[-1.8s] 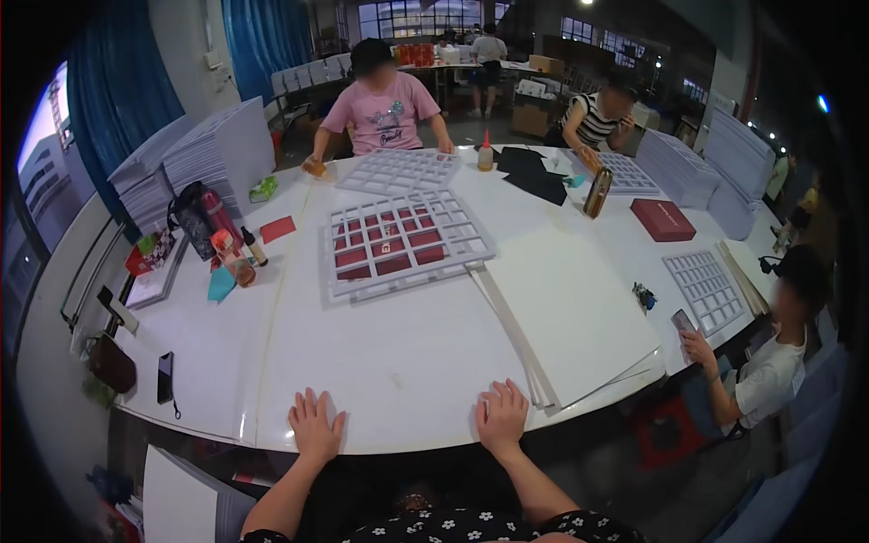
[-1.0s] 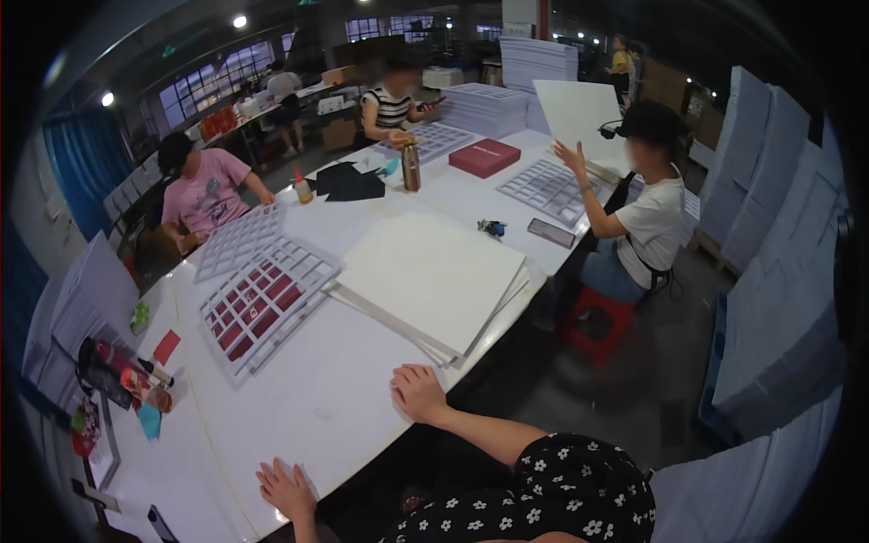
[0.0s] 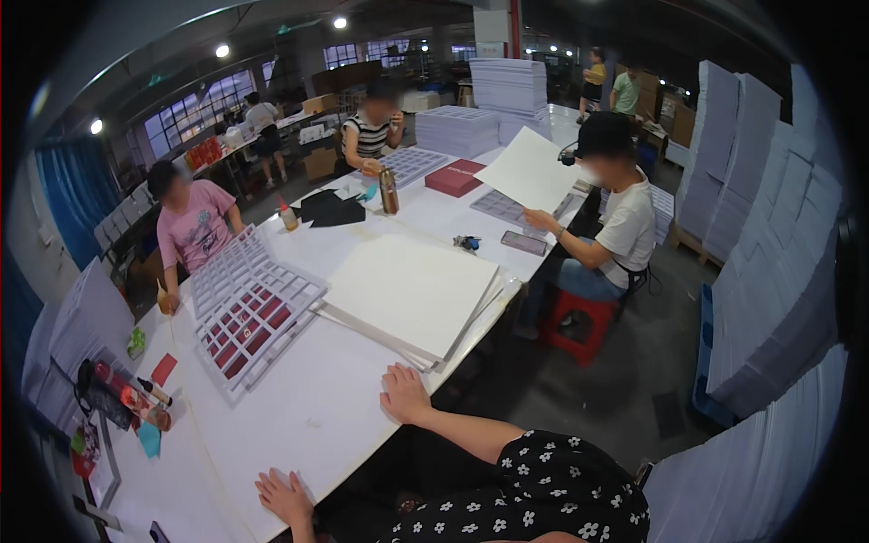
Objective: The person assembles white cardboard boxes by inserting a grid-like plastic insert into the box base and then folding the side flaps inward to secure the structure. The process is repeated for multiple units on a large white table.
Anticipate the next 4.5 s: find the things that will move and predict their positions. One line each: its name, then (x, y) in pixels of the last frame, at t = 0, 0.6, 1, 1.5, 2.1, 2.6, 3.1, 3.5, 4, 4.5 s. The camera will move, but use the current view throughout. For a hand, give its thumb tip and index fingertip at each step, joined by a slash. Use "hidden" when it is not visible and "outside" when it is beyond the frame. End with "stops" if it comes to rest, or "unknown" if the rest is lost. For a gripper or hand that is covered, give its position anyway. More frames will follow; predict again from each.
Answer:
white grid insert: (255, 319) (255, 319) (255, 319) (258, 318) (280, 368) (298, 418) (301, 421) stops
left hand: (291, 477)/(269, 472) (289, 432)/(256, 407) (285, 350)/(263, 315) (279, 353)/(270, 309) (286, 429)/(266, 377) (344, 474)/(325, 432) (288, 514)/(264, 512) (287, 520)/(268, 518) (270, 525)/(251, 521) (283, 502)/(268, 493)
right hand: (383, 395)/(387, 376) (391, 399)/(390, 382) (393, 404)/(389, 387) (386, 403)/(386, 387) (388, 386)/(392, 368) (407, 370)/(400, 364) (406, 404)/(406, 386) (407, 406)/(406, 388) (424, 359)/(429, 340) (440, 344)/(442, 342)

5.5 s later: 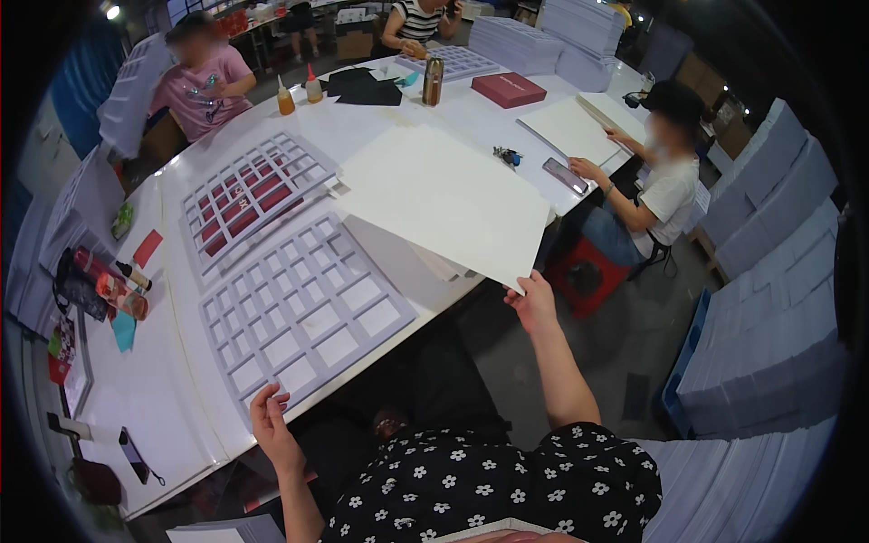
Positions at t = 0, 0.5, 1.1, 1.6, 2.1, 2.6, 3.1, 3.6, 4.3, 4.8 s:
white cardboard sheet: (445, 201) (332, 307) (269, 355) (285, 310) (286, 310) (288, 315) (283, 317) (283, 315) (292, 322) (290, 323)
left hand: (270, 400)/(272, 386) (192, 414)/(219, 390) (228, 453)/(212, 436) (227, 395)/(218, 381) (224, 391)/(216, 378) (225, 394)/(213, 384) (231, 391)/(219, 377) (234, 392)/(221, 379) (246, 393)/(227, 375) (246, 394)/(227, 379)
right hand: (518, 278)/(514, 270) (461, 324)/(444, 310) (396, 334)/(393, 318) (407, 304)/(401, 283) (405, 309)/(396, 287) (405, 310)/(397, 288) (395, 362)/(386, 321) (398, 369)/(374, 340) stops

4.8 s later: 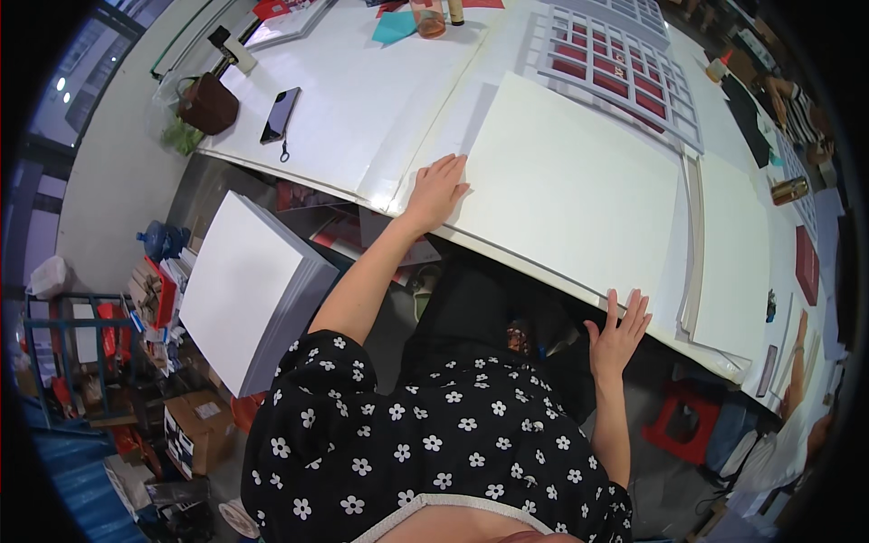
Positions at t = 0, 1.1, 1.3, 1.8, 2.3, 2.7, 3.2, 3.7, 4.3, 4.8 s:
white cardboard sheet: (570, 193) (591, 200) (593, 197) (590, 195) (581, 191) (560, 201) (563, 201) stops
left hand: (465, 186)/(463, 157) (469, 256)/(488, 221) (475, 253)/(485, 219) (467, 250)/(481, 221) (478, 204)/(480, 186) (505, 100)/(496, 100) (507, 100)/(502, 102) (508, 91)/(503, 97) (493, 134)/(482, 130) (487, 131)/(479, 132)
right hand: (590, 321)/(614, 291) (591, 311)/(624, 288) (612, 276)/(643, 260) (632, 192)/(659, 188) (640, 185)/(664, 176) (655, 186)/(674, 179) (657, 189)/(670, 177) (659, 187)/(670, 176) (658, 230)/(671, 211) (655, 236)/(663, 214)

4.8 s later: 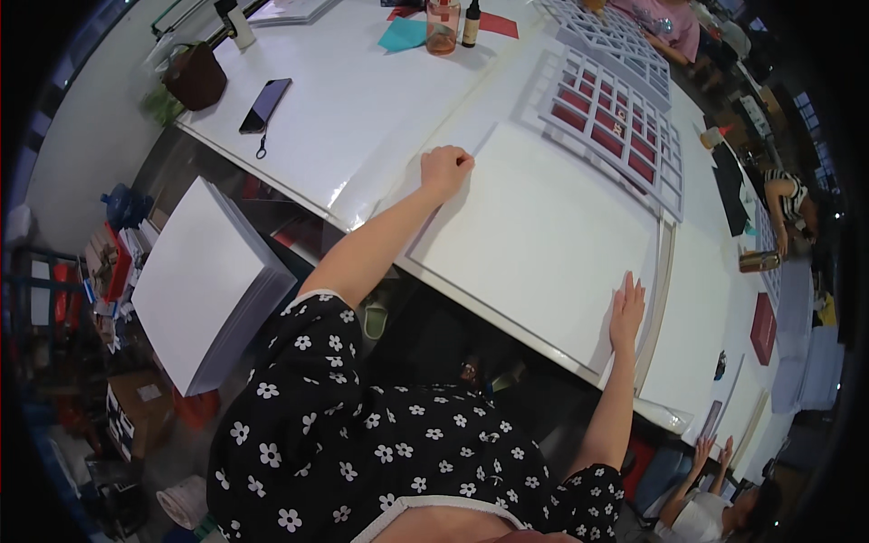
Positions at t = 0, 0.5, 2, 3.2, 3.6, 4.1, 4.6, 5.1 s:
white grid insert: (619, 125) (619, 125) (619, 125) (623, 124) (620, 163) (557, 232) (545, 236) (556, 247)
left hand: (474, 165)/(466, 164) (425, 214)/(419, 208) (430, 177)/(422, 155) (426, 178)/(421, 157) (437, 178)/(431, 157) (438, 176)/(431, 157) (431, 170)/(426, 154) (411, 261)/(404, 239)
right hand: (618, 292)/(630, 273) (572, 365)/(598, 345) (558, 270)/(582, 245) (617, 175)/(624, 132) (620, 264)/(637, 207) (541, 324)/(558, 268) (525, 324)/(554, 272) (577, 379)/(606, 363)

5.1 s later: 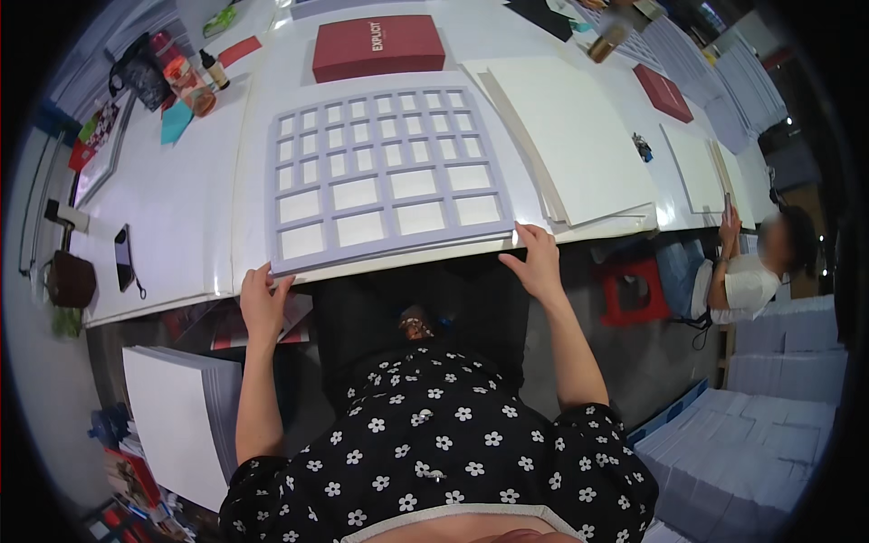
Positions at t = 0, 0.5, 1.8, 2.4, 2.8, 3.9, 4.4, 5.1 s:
white cardboard sheet: (570, 136) (570, 136) (578, 134) (575, 133) (572, 144) (374, 149) (378, 156) (378, 161)
left hand: (287, 279)/(271, 267) (279, 275)/(264, 277) (295, 258)/(292, 246) (281, 272)/(287, 265) (322, 252)/(325, 246) (269, 229)/(252, 198) stops
right hand: (505, 257)/(519, 223) (499, 258)/(513, 232) (554, 204)/(557, 205) (595, 233)/(603, 236) (602, 245)/(598, 240) (507, 210)/(508, 190) (503, 220)/(502, 199) (500, 223)/(514, 193)

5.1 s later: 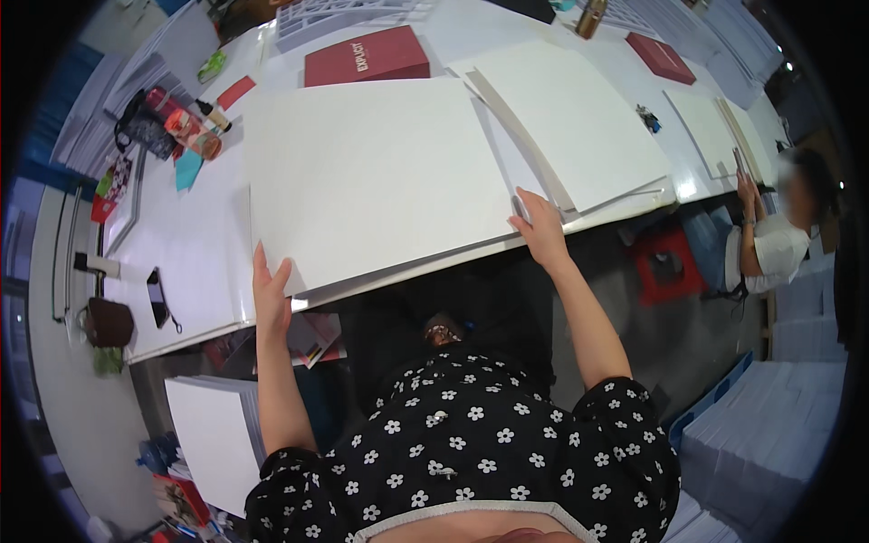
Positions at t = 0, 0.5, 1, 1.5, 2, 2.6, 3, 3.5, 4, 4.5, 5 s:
white cardboard sheet: (377, 179) (375, 174) (377, 174) (379, 187) (381, 188) (390, 187) (384, 187) (388, 192) (393, 196) (389, 192) (383, 193)
left hand: (289, 259)/(272, 234) (296, 257)/(279, 232) (301, 260)/(282, 232) (296, 258)/(294, 234) (299, 260)/(294, 235) (293, 264)/(285, 240) (289, 266)/(281, 242) (296, 259)/(282, 228) (310, 164)/(291, 154) (279, 182)/(263, 171) (272, 192)/(264, 185)
right hand: (510, 221)/(521, 189) (461, 282)/(456, 238) (468, 279)/(455, 240) (470, 275)/(457, 237) (468, 274)/(458, 237) (460, 271)/(464, 229) (460, 172)/(476, 146) (449, 114)/(457, 105) (462, 110)/(465, 101) (451, 103)/(455, 79) (398, 108)/(377, 70)

